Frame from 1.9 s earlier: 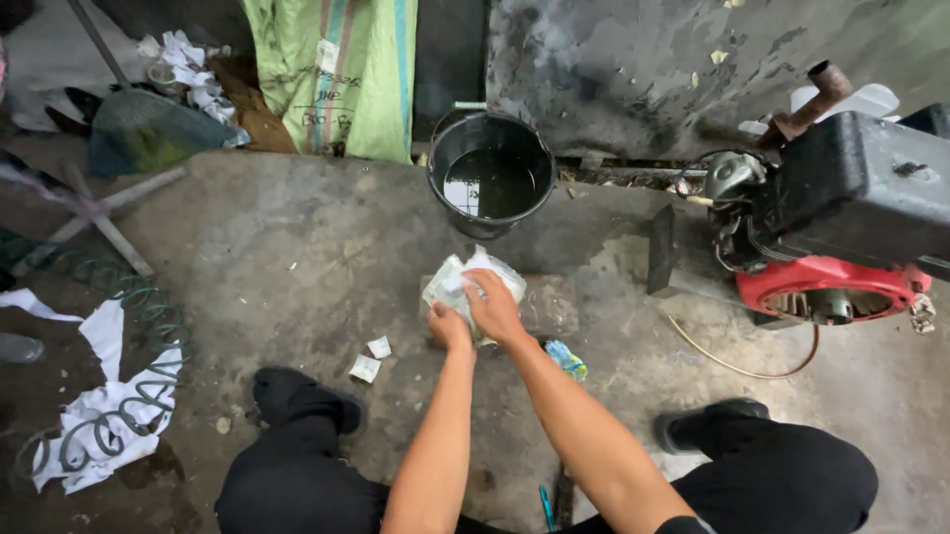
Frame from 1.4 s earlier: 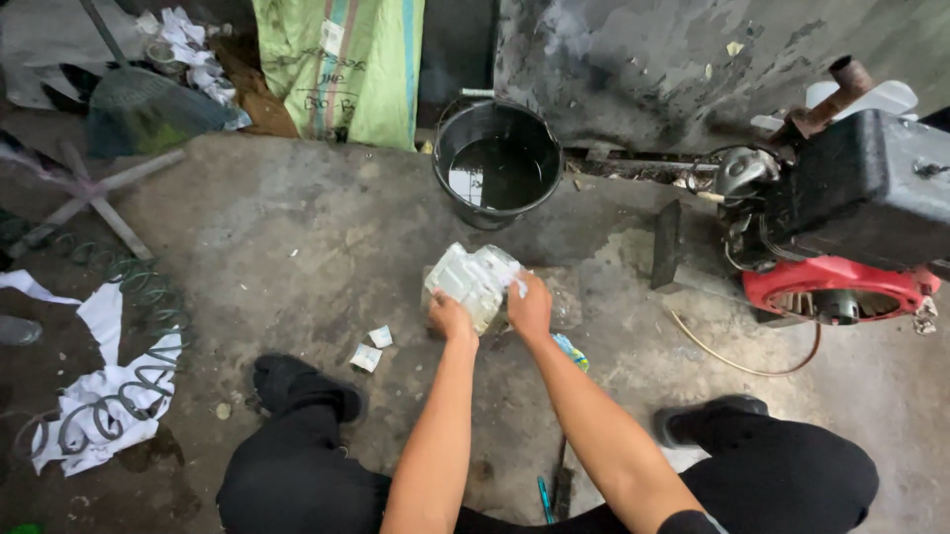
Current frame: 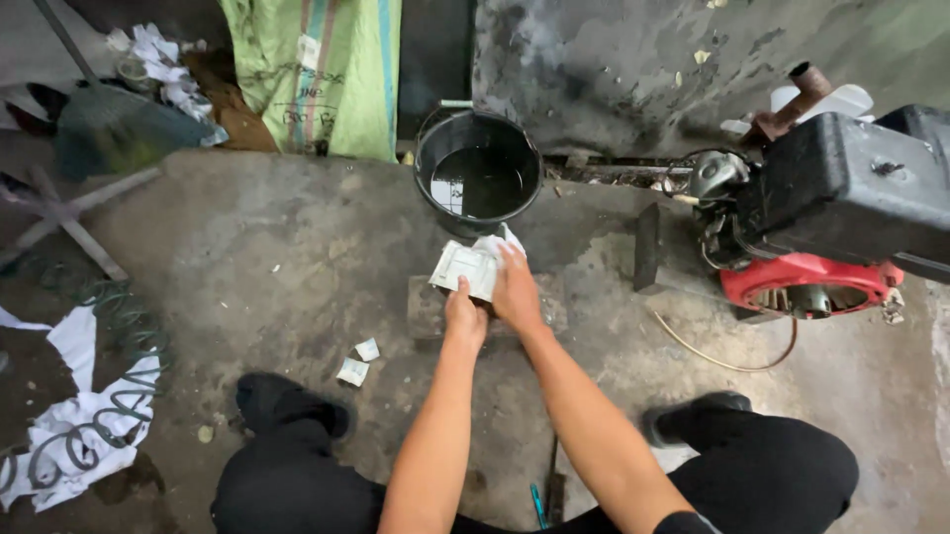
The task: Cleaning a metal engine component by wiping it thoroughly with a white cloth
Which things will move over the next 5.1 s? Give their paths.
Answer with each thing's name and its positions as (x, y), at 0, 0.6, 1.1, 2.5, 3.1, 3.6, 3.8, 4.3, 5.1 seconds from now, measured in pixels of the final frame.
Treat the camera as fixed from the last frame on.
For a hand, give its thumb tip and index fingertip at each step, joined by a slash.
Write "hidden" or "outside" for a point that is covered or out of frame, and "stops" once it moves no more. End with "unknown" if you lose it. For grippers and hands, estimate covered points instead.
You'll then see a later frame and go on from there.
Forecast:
white wiping cloth: (502, 245) (525, 287) (497, 272) (491, 254) (495, 265) (477, 266) (487, 271) (488, 274) (493, 282)
left hand: (463, 269)/(470, 268) (463, 269)/(469, 266) (465, 268)/(471, 265) (459, 268)/(467, 271) (464, 274)/(470, 277) (459, 277)/(469, 284) (460, 279)/(468, 285) (460, 278)/(467, 288) (467, 280)/(479, 292)
right hand: (504, 270)/(496, 245) (529, 303)/(542, 266) (508, 298)/(500, 280) (481, 270)/(476, 256) (487, 292)/(478, 278) (486, 281)/(475, 275) (480, 285)/(474, 283) (476, 286)/(472, 282) (483, 326)/(463, 306)

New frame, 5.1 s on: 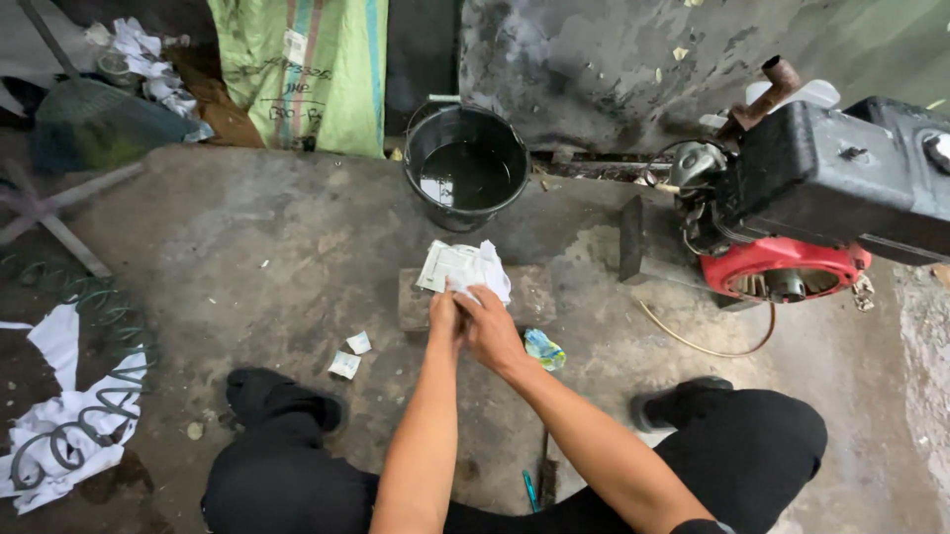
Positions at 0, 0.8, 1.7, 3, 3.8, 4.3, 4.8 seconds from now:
white wiping cloth: (484, 273) (490, 271) (469, 278) (456, 265) (478, 284) (482, 263) (470, 254)
right hand: (474, 316)/(455, 296) (480, 281)/(498, 265) (468, 304)/(466, 279) (464, 276)/(461, 270) (477, 304)/(490, 282) (473, 291)/(479, 266) (467, 253)/(466, 245)

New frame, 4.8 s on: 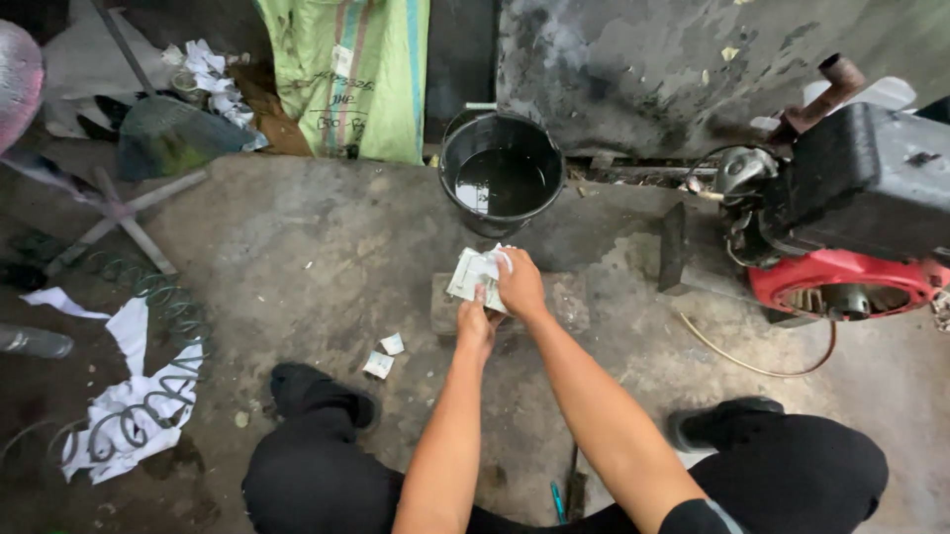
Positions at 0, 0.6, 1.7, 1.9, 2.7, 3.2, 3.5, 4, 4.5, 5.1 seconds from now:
pale metal engine component: (478, 277) (484, 279) (478, 277) (484, 281) (489, 286) stops
white wiping cloth: (499, 260) (520, 275) (509, 254) (517, 264) (533, 284) (531, 299) (530, 313) (533, 314) (532, 279) (517, 275)
left hand: (481, 277)/(485, 287) (479, 274)/(489, 286) (479, 275)/(490, 286) (476, 277)/(486, 287) (475, 283)/(484, 290) (477, 282)/(484, 291) (476, 280)/(484, 290) (463, 302)/(469, 305) (443, 286)/(468, 291) (463, 271)/(481, 286)
right hand: (496, 258)/(496, 250) (514, 290)/(519, 274) (506, 254)/(513, 243) (521, 264)/(519, 255) (528, 293)/(529, 276) (516, 311)/(528, 290) (518, 326)/(527, 306) (538, 308)/(543, 306) (506, 301)/(513, 277) (518, 286)/(516, 271)

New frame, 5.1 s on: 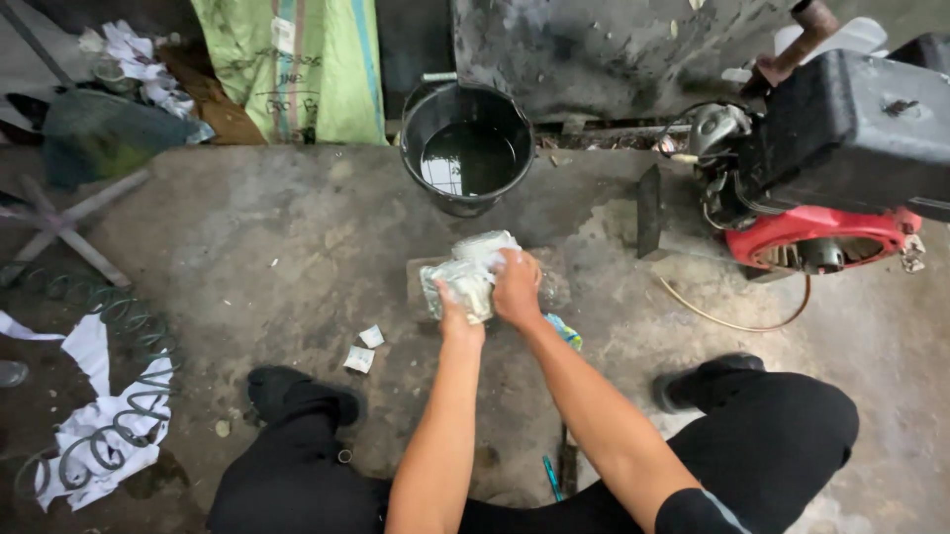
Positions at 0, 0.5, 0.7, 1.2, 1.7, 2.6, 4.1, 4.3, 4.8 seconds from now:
pale metal engine component: (469, 277) (470, 287) (476, 282) (484, 270) (485, 267) (478, 278) (482, 267) stops
white wiping cloth: (499, 258) (489, 238) (516, 244) (459, 278) (461, 277) (503, 259) (473, 270) (482, 271) (482, 283)
left hand: (440, 259)/(462, 272) (457, 270)/(469, 298) (466, 255)/(456, 296) (454, 274)/(449, 293) (457, 276)/(452, 299) (472, 260)/(466, 289) (457, 260)/(457, 294) (453, 258)/(453, 294) (451, 246)/(456, 277)
right hand: (500, 269)/(497, 253) (480, 261)/(480, 262) (499, 253)/(517, 246) (461, 287)/(462, 283) (462, 287)/(466, 279) (505, 277)/(502, 265) (479, 289)/(472, 266) (494, 294)/(482, 276) (483, 307)/(473, 292)

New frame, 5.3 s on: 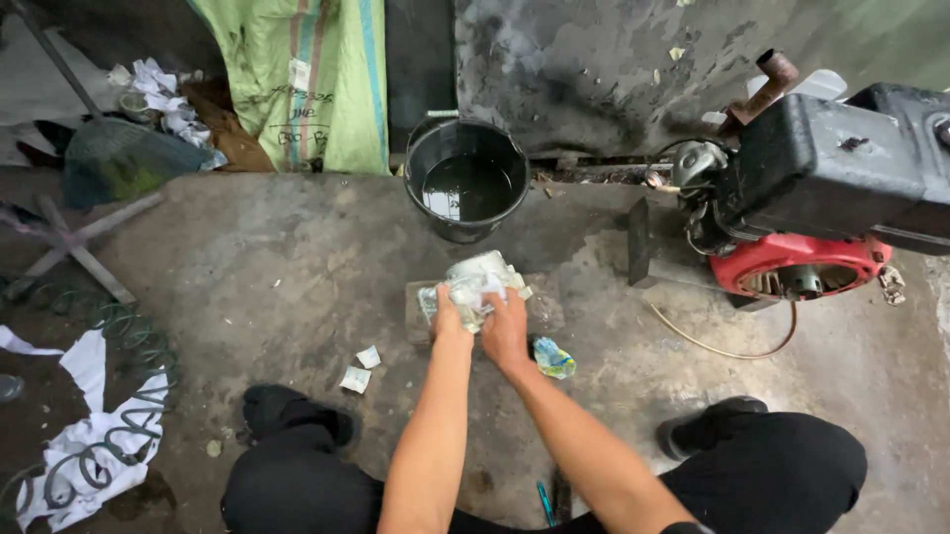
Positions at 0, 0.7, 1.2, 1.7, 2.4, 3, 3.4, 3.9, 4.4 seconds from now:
white wiping cloth: (478, 291) (446, 296) (494, 280) (479, 283) (507, 286) (504, 281) (490, 291) (507, 294) (488, 290)
left hand: (451, 274)/(455, 306) (449, 280)/(456, 318) (454, 281)/(456, 313) (441, 288)/(449, 317) (446, 271)/(456, 304) (453, 281)/(452, 316) (445, 268)/(453, 299) (428, 266)/(446, 292) (433, 266)/(449, 289)
right hand: (493, 310)/(483, 301) (460, 323)/(440, 304) (499, 290)/(500, 276) (478, 318)/(487, 278) (499, 299)/(508, 283) (511, 287)/(515, 280) (492, 317)/(487, 289) (523, 303)/(509, 291) (500, 302)/(484, 289)

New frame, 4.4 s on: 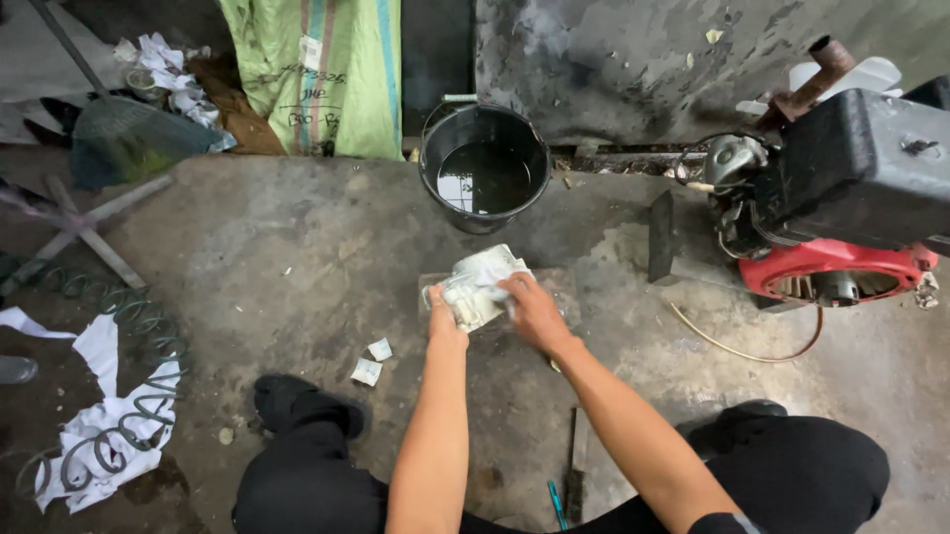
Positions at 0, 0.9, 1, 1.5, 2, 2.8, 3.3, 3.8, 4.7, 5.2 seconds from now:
pale metal engine component: (478, 288) (475, 291) (475, 291) (479, 287) (478, 280) (453, 298) (462, 298) stops
white wiping cloth: (500, 285) (496, 289) (506, 294) (506, 277) (453, 294) (466, 271) (482, 281) (488, 289) (495, 301) (478, 288)
left hand: (443, 259)/(459, 281) (442, 266)/(452, 291) (448, 267)/(454, 293) (448, 266)/(456, 294) (434, 270)/(452, 285) (424, 290)/(429, 312) (433, 277)/(417, 299) (454, 294)/(420, 301) stops
right hand: (512, 298)/(496, 284) (505, 305)/(498, 296) (512, 293)/(508, 287) (502, 312)/(498, 289) (463, 326)/(456, 307) (480, 282)/(488, 276) (486, 321)/(479, 303) (505, 313)/(493, 303) (502, 324)/(500, 304) (493, 298)/(481, 285)

